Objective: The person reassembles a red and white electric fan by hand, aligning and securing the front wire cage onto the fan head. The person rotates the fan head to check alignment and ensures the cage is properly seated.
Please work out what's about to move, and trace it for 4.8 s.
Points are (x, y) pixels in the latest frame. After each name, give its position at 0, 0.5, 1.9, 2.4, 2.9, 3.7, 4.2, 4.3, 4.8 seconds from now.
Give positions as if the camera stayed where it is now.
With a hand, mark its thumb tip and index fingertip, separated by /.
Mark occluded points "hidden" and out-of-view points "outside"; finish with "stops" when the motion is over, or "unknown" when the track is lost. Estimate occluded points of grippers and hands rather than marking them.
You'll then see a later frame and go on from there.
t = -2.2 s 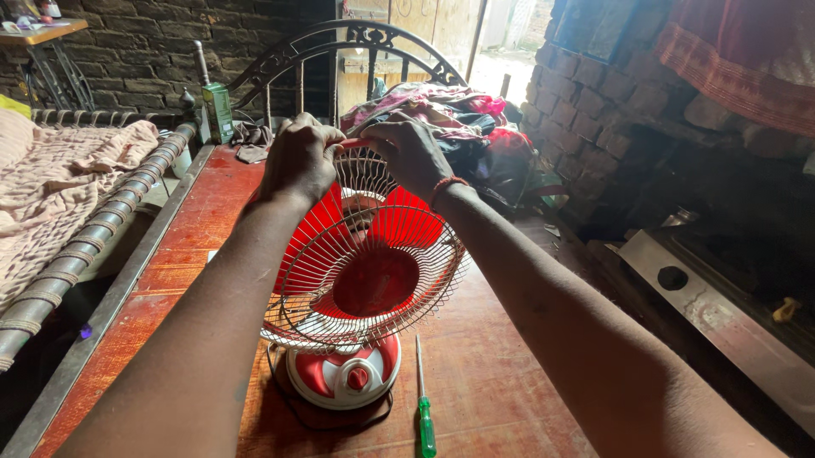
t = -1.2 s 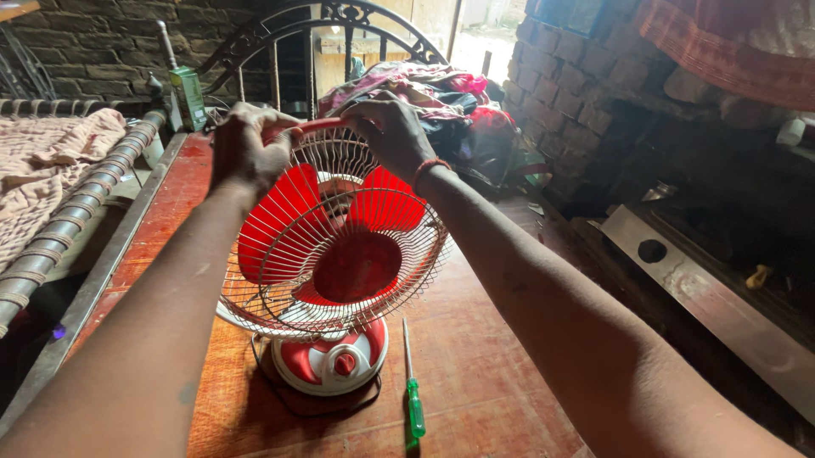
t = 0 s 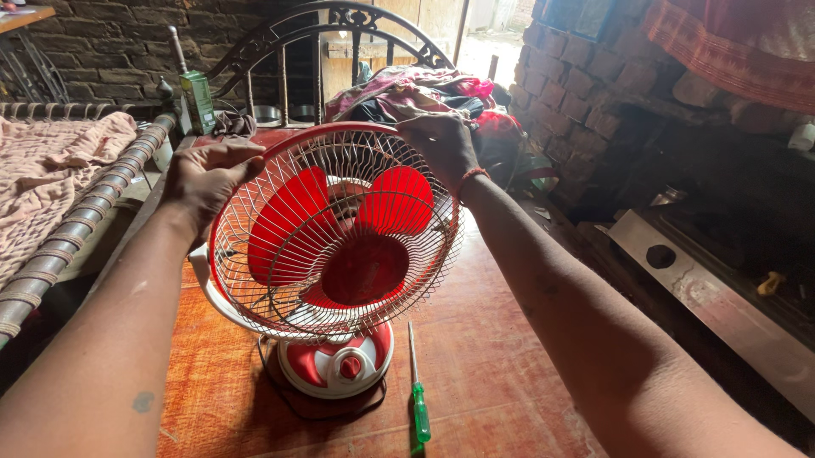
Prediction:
left hand: (259, 164)/(260, 154) (243, 180)/(242, 168) (215, 253)/(210, 237) (216, 266)/(212, 245) (212, 273)/(200, 259) (217, 263)/(207, 241) (222, 274)/(211, 251) (228, 287)/(212, 259) (243, 287)/(207, 241)
right hand: (403, 136)/(399, 124) (422, 144)/(416, 133) (446, 167)/(443, 167) (447, 167)/(447, 169) (452, 167)/(447, 172) (458, 172)/(445, 189) (456, 172)/(446, 188) (455, 172)/(446, 188) (453, 174)/(450, 199)

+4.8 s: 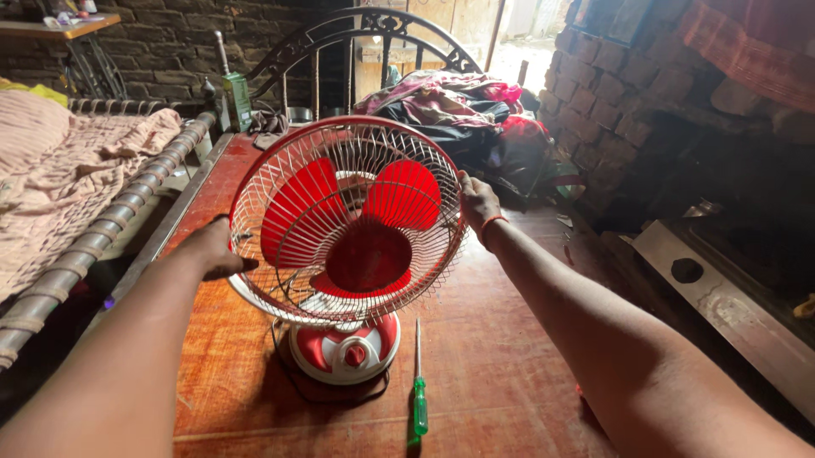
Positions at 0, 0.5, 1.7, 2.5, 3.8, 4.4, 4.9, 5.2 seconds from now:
left hand: (257, 269)/(228, 225) (257, 266)/(234, 228) (265, 272)/(234, 234) (261, 272)/(226, 233) (263, 269)/(229, 232) (251, 264)/(231, 239) (287, 146)/(271, 145) (337, 153)/(297, 123)
right hand: (462, 172)/(459, 198) (465, 172)/(460, 196) (445, 152)/(445, 155) (438, 154)/(440, 154) (441, 151)/(442, 154) (446, 142)/(444, 149) (374, 147)/(387, 122) (375, 149)/(386, 131)

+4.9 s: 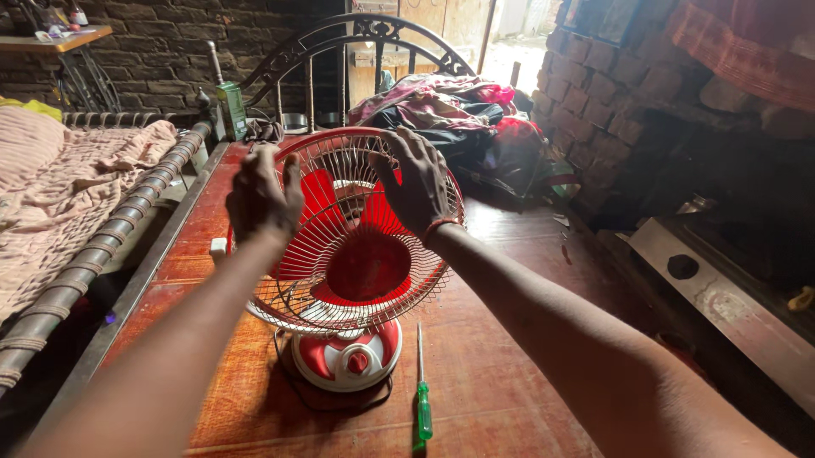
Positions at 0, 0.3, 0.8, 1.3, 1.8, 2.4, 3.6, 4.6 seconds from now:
left hand: (286, 158)/(269, 157) (336, 164)/(294, 135) (341, 165)/(297, 134) (339, 166)/(302, 132) (343, 173)/(303, 129) (354, 174)/(304, 131) (345, 151)/(299, 138) (350, 127)/(311, 137)
right hand: (373, 158)/(385, 131) (374, 160)/(384, 140) (375, 158)/(385, 136) (358, 158)/(363, 131) (348, 171)/(370, 121) (398, 134)/(409, 132) (388, 141)/(404, 124) (382, 125)/(390, 118)

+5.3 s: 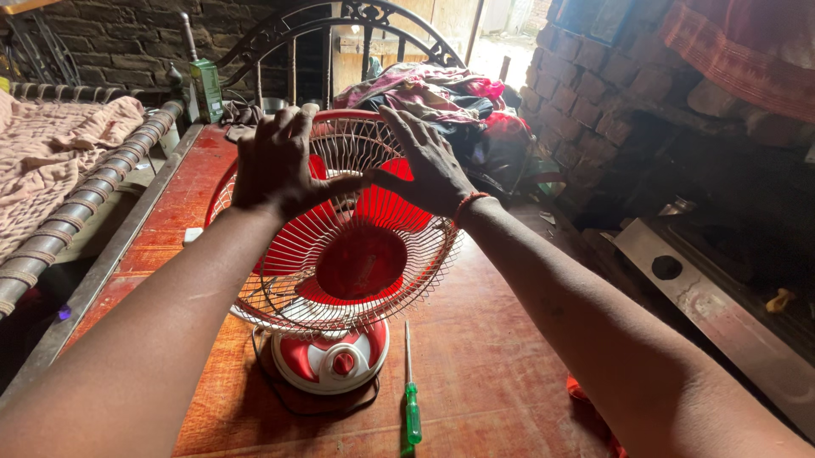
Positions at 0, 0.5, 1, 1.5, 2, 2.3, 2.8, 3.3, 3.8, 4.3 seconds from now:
left hand: (368, 191)/(302, 99) (357, 224)/(313, 107) (342, 243)/(329, 125) (350, 169)/(324, 112) (370, 148)/(342, 101) (366, 152)/(325, 104) (310, 143)/(278, 117) (231, 179)/(221, 175) (207, 229)/(201, 229) (205, 230)/(202, 228)
right hand: (370, 180)/(385, 106) (378, 221)/(386, 105) (393, 229)/(383, 109) (375, 174)/(385, 108) (373, 172)/(385, 109) (374, 171)/(384, 108) (374, 172)/(385, 107) (374, 173)/(386, 110) (379, 175)/(390, 111) (436, 152)/(433, 136)

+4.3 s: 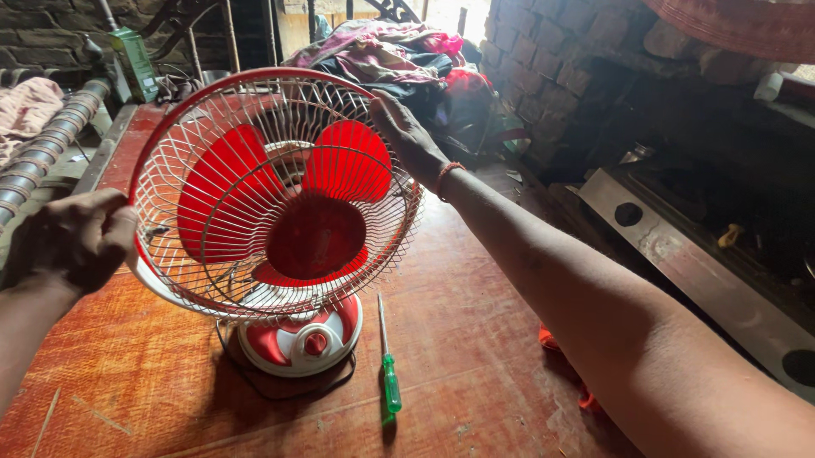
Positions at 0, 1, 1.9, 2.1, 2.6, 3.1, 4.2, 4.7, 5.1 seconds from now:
left hand: (125, 215)/(122, 212) (143, 140)/(136, 151) (269, 235)/(279, 182) (281, 263)/(310, 216) (280, 277)/(314, 234) (294, 259)/(310, 231) (300, 180)/(274, 146) (310, 193)/(283, 158) (313, 205)/(285, 162)
right hand: (377, 108)/(376, 91) (344, 116)/(360, 79) (318, 236)/(303, 172) (326, 254)/(309, 193) (350, 259)/(318, 216) (339, 251)/(319, 223) (300, 181)/(313, 134) (314, 198)/(318, 154) (316, 209)/(320, 173)

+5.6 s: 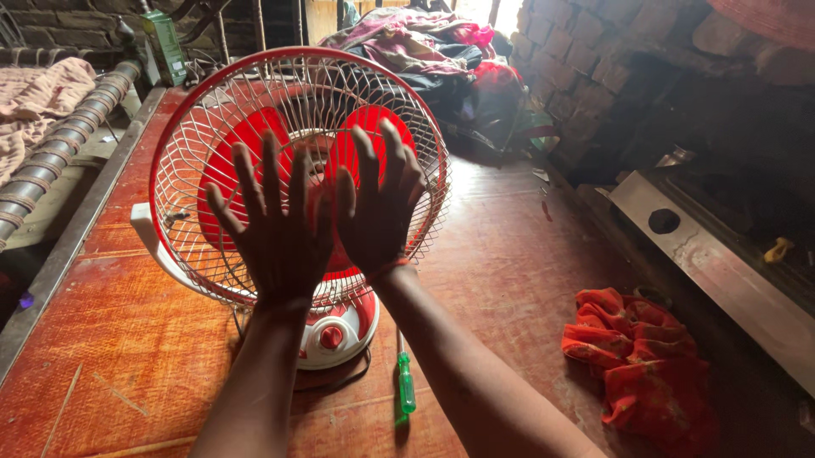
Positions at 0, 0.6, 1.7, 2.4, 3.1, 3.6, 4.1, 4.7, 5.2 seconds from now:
left hand: (327, 188)/(300, 142) (300, 129)/(238, 93) (298, 144)/(239, 99) (308, 67)/(237, 42) (351, 109)/(238, 45) (347, 109)/(238, 47) (336, 113)/(248, 64) (341, 149)/(262, 89) (344, 199)/(287, 143)
right hand: (341, 170)/(359, 130) (318, 114)/(350, 67) (354, 68)/(379, 65) (359, 69)/(387, 61) (375, 79)/(387, 60) (375, 77)/(382, 58) (378, 75)/(381, 51) stops

